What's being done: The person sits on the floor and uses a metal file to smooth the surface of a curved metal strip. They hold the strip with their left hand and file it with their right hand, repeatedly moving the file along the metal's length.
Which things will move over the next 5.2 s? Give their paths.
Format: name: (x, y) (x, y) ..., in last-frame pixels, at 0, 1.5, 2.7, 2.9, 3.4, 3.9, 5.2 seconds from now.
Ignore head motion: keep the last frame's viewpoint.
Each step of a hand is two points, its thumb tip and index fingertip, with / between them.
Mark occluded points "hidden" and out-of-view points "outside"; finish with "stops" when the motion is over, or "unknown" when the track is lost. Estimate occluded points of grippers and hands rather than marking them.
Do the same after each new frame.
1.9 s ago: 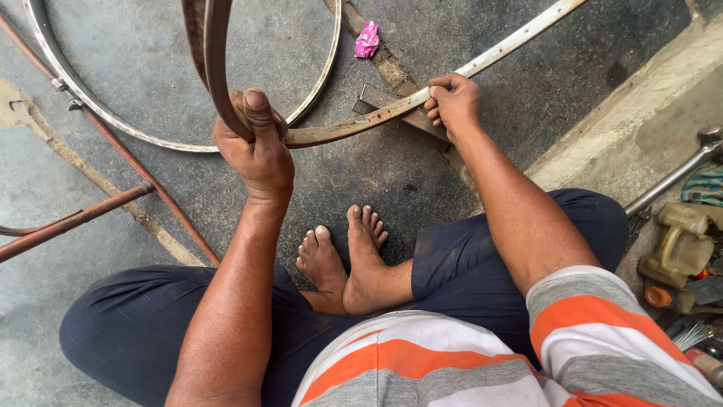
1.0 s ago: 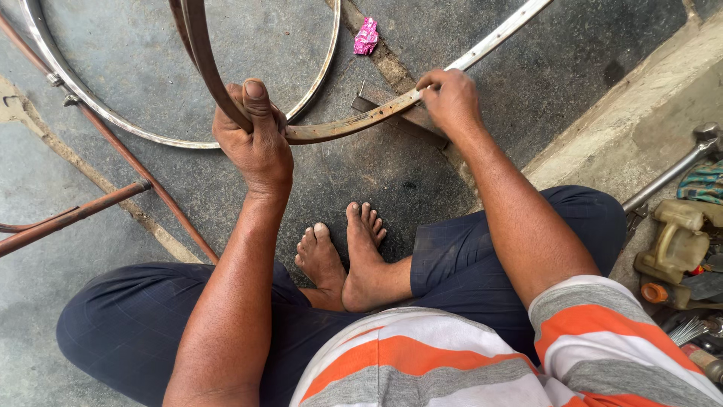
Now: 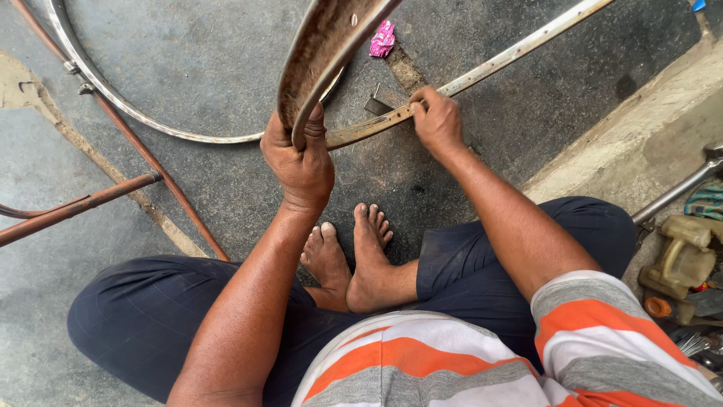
small metal file: (420, 105) (426, 113) (424, 110) (431, 104) (438, 96) (417, 109) (439, 101)
left hand: (316, 108)/(319, 109) (309, 103)/(315, 122) (313, 108)/(319, 122) (317, 112)/(323, 128) (324, 115)/(329, 137) (326, 114)/(330, 139) (318, 111)/(319, 139)

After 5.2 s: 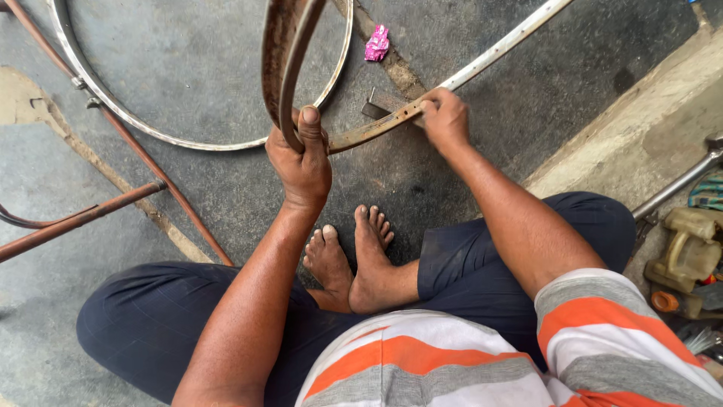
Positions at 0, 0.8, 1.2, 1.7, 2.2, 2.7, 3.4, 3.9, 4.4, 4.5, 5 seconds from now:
curved perforated metal rim strip: (352, 138) (348, 131) (366, 135) (335, 165) (316, 160) (303, 158) (307, 163) (305, 164) (303, 168) stops
small metal file: (434, 104) hidden hidden (476, 88) (452, 91) (446, 93) (444, 98) (446, 96) (437, 108) stops
left hand: (309, 117)/(313, 144) (301, 116)/(309, 132) (289, 144)/(244, 104) (158, 64)/(172, 96) (167, 39)/(185, 68) (193, 41)/(198, 88) (222, 61)/(224, 79) (218, 53)/(221, 78) (213, 55)/(214, 80) (210, 54)/(212, 82) (199, 50)/(212, 86)
right hand: (415, 112)/(415, 111) (493, 92)/(493, 87) (524, 75)/(526, 70) (478, 98)/(473, 92) (447, 102)/(447, 95) (442, 97)/(440, 92) (436, 100)/(436, 97) (438, 97)/(438, 95) (428, 105)/(429, 104) stops

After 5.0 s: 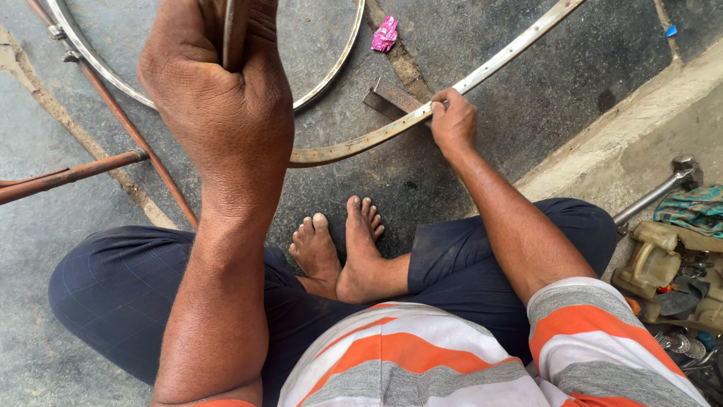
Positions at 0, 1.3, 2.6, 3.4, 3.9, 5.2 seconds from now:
curved perforated metal rim strip: (337, 150) (338, 156) (342, 156) (346, 147) (353, 151) (360, 151)
small metal file: (443, 105) (417, 125) (424, 128) (437, 106) (429, 119) (427, 126)
left hand: outside/(255, 43) outside/(251, 40) outside/(250, 36) (283, 1)/(278, 39) (290, 9)/(282, 59) (289, 5)/(290, 50)
right hand: (433, 107)/(434, 104) (422, 115)/(422, 114) (429, 113)/(429, 110) (427, 112)/(427, 109) (427, 114)/(427, 111) (426, 119)/(427, 117)

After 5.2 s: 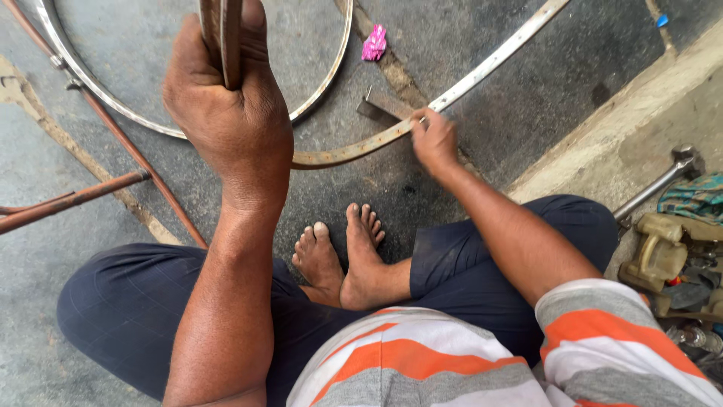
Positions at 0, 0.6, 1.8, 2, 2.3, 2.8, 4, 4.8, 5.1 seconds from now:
curved perforated metal rim strip: (339, 155) (340, 151) (348, 145) (347, 147) (345, 146) (345, 147) (379, 153) (339, 180) (326, 178)
small metal file: (421, 122) (448, 101) (417, 118) (419, 119) (423, 117) (416, 117) (595, 99) (449, 114) (444, 102)
left hand: (251, 13)/(260, 58) (247, 14)/(257, 60) (275, 25)/(281, 64) (270, 30)/(280, 66) (269, 27)/(279, 64) (273, 28)/(281, 59) (253, 102)/(239, 88) (213, 38)/(211, 73) (271, 55)/(253, 66)
right hand: (419, 115)/(420, 113) (427, 111)/(426, 108) (412, 116)/(411, 112) (415, 119)/(413, 115) (414, 119)/(413, 115) (413, 117)/(411, 114) (583, 87)/(586, 86) (449, 117)/(446, 104) (441, 105)/(439, 98)

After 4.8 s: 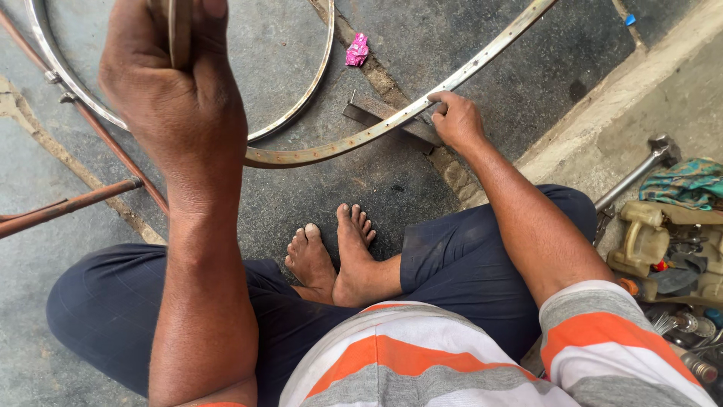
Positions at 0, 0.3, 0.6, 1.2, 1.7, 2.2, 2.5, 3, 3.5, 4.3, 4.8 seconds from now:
curved perforated metal rim strip: (328, 150) (314, 138) (318, 120) (321, 126) (324, 135) (325, 139) (329, 134) (328, 140) stops
small metal file: (435, 110) (430, 98) (426, 98) (428, 94) (424, 104) (414, 114) (424, 103) (424, 109) (422, 115) (412, 117) (419, 114)
left hand: (206, 6)/(204, 44) (260, 17)/(244, 30) (290, 22)/(267, 17) (265, 33)/(251, 35) (274, 15)/(252, 49) (272, 6)/(251, 49) (267, 5)/(247, 40) (265, 6)/(244, 46) (261, 8)/(241, 44) (269, 7)/(251, 53) (278, 11)/(262, 62)
right hand: (435, 113)/(433, 100) (427, 101)/(425, 95) (420, 101)/(417, 98) (421, 102)/(416, 97) (419, 104)/(415, 101) (414, 109)/(411, 107) (418, 108)/(415, 105) (418, 109)/(415, 106) (417, 111)/(417, 109) (407, 118)/(404, 115) (412, 114)/(409, 112)

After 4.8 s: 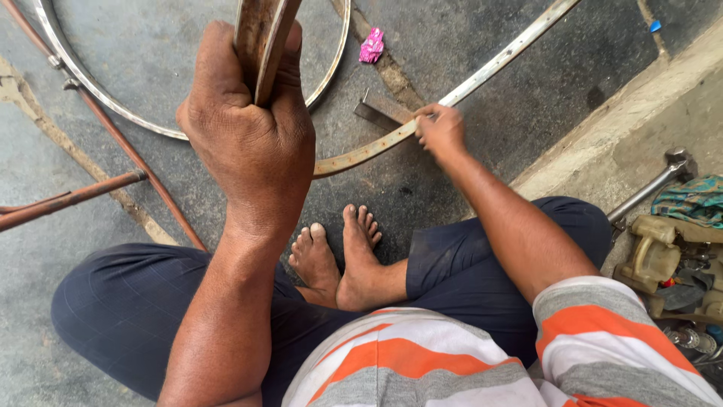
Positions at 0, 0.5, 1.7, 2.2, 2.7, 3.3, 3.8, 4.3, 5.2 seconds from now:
small metal file: (428, 118) (444, 105) (437, 113) (438, 107) (435, 117) (415, 129) (432, 111) (439, 108) (421, 124)
left hand: (289, 31)/(272, 81) (286, 33)/(269, 79) (297, 37)/(275, 14) (295, 30)/(272, 32) (290, 28)/(275, 66) (289, 30)/(275, 73) (298, 32)/(281, 77) stops
right hand: (420, 118)/(417, 116) (441, 108)/(441, 105) (434, 112)/(434, 107) (432, 113)/(429, 109) (428, 118)/(426, 115) (416, 125)/(415, 122) (423, 117)/(420, 114) (424, 116)/(422, 114) (416, 122)/(415, 120)

